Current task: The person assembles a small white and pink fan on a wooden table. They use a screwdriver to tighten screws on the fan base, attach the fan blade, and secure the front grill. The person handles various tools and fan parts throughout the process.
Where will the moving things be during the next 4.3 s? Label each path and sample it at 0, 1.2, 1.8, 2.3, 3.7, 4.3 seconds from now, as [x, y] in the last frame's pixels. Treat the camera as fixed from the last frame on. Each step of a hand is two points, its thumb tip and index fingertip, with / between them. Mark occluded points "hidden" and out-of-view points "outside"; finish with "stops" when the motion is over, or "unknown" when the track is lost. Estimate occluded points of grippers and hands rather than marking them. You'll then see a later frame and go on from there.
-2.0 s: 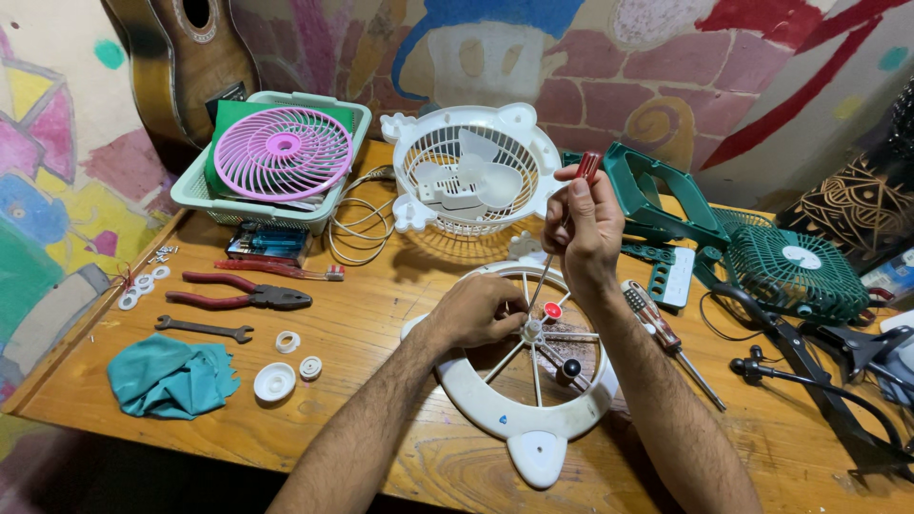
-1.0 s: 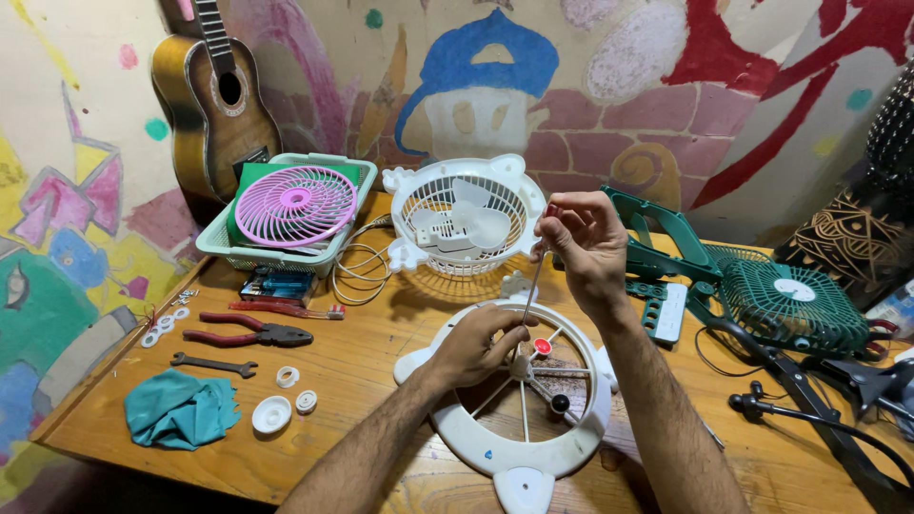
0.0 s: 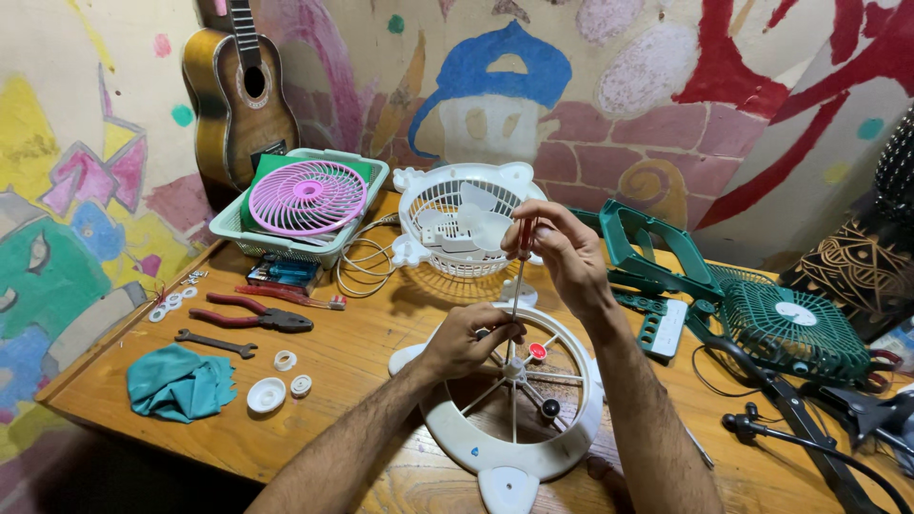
left hand: [515, 330]/[522, 325] [505, 266]/[524, 241] [526, 255]/[535, 242] [543, 259]/[526, 244] [526, 252]/[542, 249] [536, 265]/[542, 250]
right hand: [541, 232]/[518, 214] [538, 247]/[514, 213] [520, 242]/[521, 211] [523, 234]/[523, 207] [533, 230]/[524, 200] [517, 239]/[519, 210]

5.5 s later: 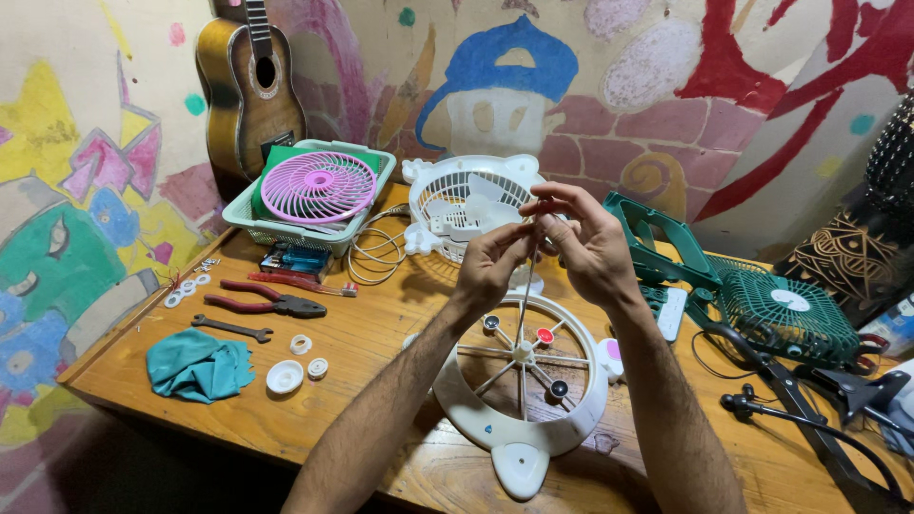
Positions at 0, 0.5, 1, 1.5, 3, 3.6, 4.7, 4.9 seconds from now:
red-handled long screwdriver: [531, 268] [538, 269] [542, 268] [603, 241] [596, 267] [578, 253] [554, 263] [554, 263]
left hand: [529, 241]/[546, 229] [550, 255]/[540, 239] [545, 263]/[550, 248] [534, 323]/[537, 317] [521, 364]/[534, 344] [509, 363]/[528, 341] [517, 352]/[521, 344] [516, 350]/[522, 341]
right hand: [545, 219]/[538, 191] [535, 233]/[541, 191] [548, 232]/[550, 192] [601, 199]/[592, 184] [581, 218]/[582, 201] [592, 203]/[592, 189] [560, 222]/[560, 211] [562, 221]/[562, 210]

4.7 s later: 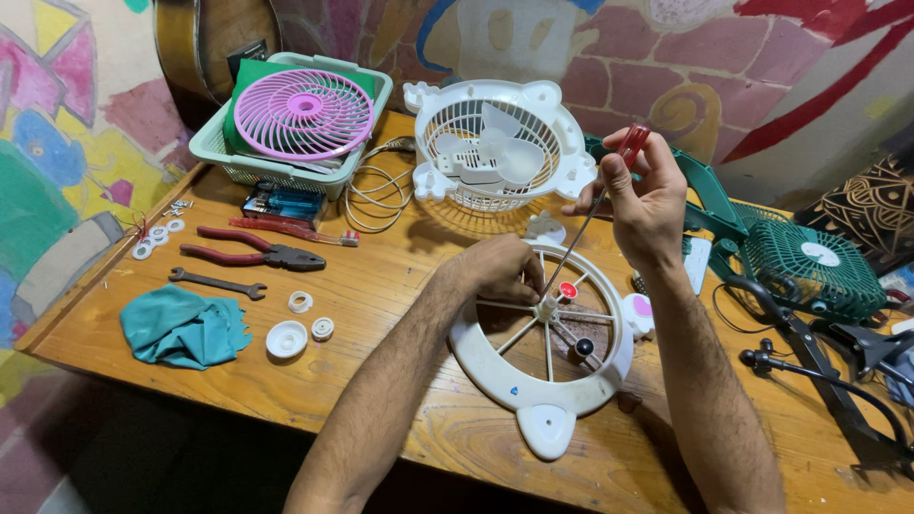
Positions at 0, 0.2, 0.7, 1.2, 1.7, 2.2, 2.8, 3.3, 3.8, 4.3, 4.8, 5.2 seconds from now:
red-handled long screwdriver: [594, 208] [594, 208] [591, 209] [592, 210] [584, 214] [581, 218] [581, 216] [551, 191] [589, 217] [578, 234] [579, 250] [573, 256]
left hand: [533, 302]/[537, 293] [532, 299]/[538, 290] [532, 298]/[537, 292] [535, 299]/[540, 291] [562, 270]/[574, 265] [561, 275]/[557, 265] [553, 269]/[569, 262] [544, 256]/[542, 247] [522, 238]/[521, 236] [522, 249]/[519, 242] [520, 262]/[517, 254] [518, 264]/[516, 256]
right hand: [608, 160]/[605, 145] [611, 158]/[607, 144] [607, 164]/[602, 150] [607, 175]/[596, 149] [612, 178]/[590, 151] [580, 193]/[594, 156] [615, 179]/[585, 141] [596, 172]/[583, 154] [542, 294]/[544, 288] [543, 301]/[548, 296] [548, 312]/[553, 303] [540, 305]/[558, 303]

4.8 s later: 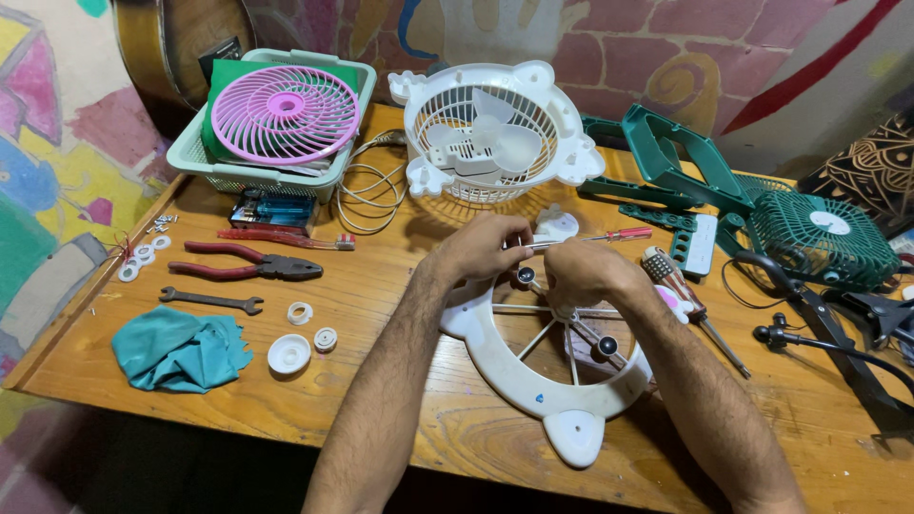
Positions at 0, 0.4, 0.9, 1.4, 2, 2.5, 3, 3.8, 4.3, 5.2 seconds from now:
red-handled long screwdriver: [588, 238] [583, 245] [580, 242] [580, 243] [584, 218] [415, 196] [203, 202] outside outside [283, 221]
left hand: [529, 255]/[525, 247] [527, 257]/[524, 250] [527, 255]/[523, 248] [528, 256]/[522, 248] [521, 239]/[517, 229] [351, 249]/[346, 243] [172, 278]/[166, 280] [5, 390]/[1, 396] [5, 389]/[4, 395] [226, 306]/[211, 303]
right hand: [561, 304]/[565, 293] [552, 297]/[570, 293] [562, 298]/[561, 287] [562, 298]/[565, 286] [532, 282]/[525, 270] [447, 320]/[445, 311] [327, 321]/[319, 312] [93, 344]/[91, 334] [95, 322]/[88, 313] [304, 186]/[302, 198]

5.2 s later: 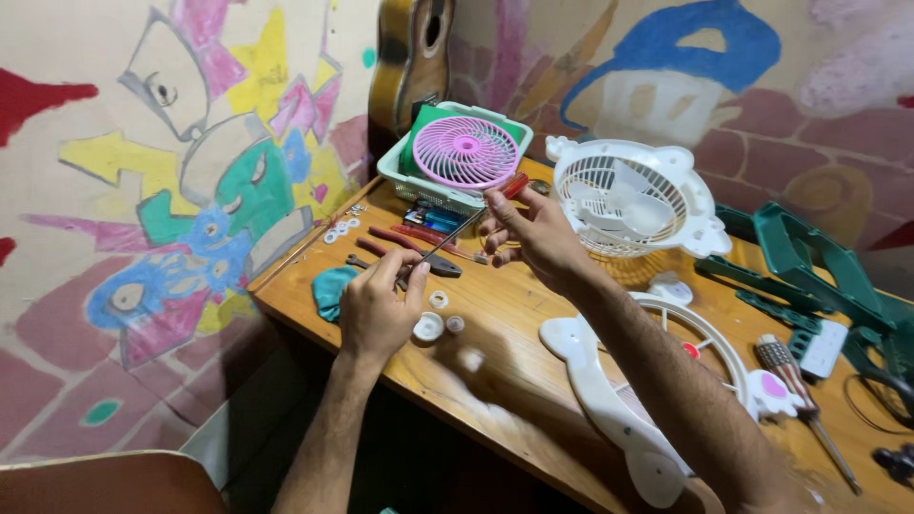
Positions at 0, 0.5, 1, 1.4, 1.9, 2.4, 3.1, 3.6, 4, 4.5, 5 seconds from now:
red-handled long screwdriver: [476, 217] [663, 253] [854, 300] [827, 299] [800, 299] [791, 301] [770, 304] [772, 297] [775, 287] [774, 291] [760, 297]
left hand: [425, 264]/[416, 259] [582, 292]/[576, 284] [663, 369]/[681, 343] [666, 373]/[681, 362] [666, 371]/[681, 359] [664, 374]/[686, 364] [671, 374]/[686, 361] [688, 362]/[702, 350] [752, 313]/[777, 301] [749, 316]/[749, 310] [751, 320]/[735, 311]
right hand: [497, 197]/[487, 206] [730, 223]/[719, 223] outside [907, 242]/[884, 244] [848, 250]/[833, 254] [823, 262]/[817, 262] [792, 285]/[799, 243] [790, 267]/[812, 216] [804, 270]/[809, 226] [799, 262]/[819, 225] [776, 269]/[819, 231]

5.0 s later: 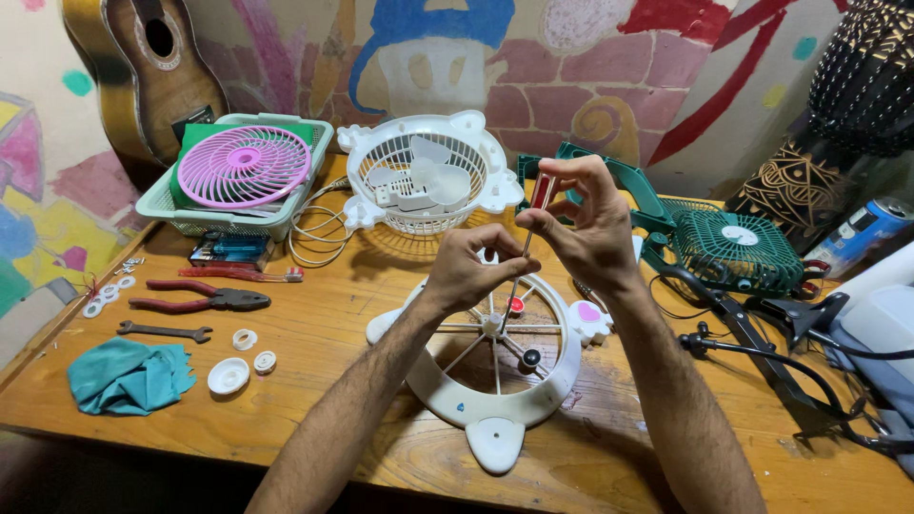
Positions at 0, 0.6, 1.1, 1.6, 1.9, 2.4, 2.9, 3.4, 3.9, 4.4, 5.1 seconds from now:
red-handled long screwdriver: [527, 246] [523, 238] [529, 245] [524, 247] [524, 246] [526, 243] [524, 246] [538, 261] [582, 237] [664, 275] [743, 378]
left hand: [532, 268]/[520, 263] [539, 274]/[516, 261] [522, 279]/[530, 273] [524, 283]/[519, 274] [528, 283]/[512, 277] [521, 286]/[531, 271] [516, 286]/[517, 279] [531, 298]/[515, 288] [529, 322]/[525, 298] [533, 313]/[535, 271] [629, 392]/[637, 361]
right hand: [522, 217]/[544, 171] [538, 207]/[530, 162] [524, 217]/[535, 175] [521, 223]/[524, 176] [517, 216]/[525, 168] [542, 203]/[533, 168] [524, 213]/[533, 162] [522, 221]/[521, 207] [598, 186]/[587, 190] [707, 277]/[721, 278] [787, 402]/[809, 412]

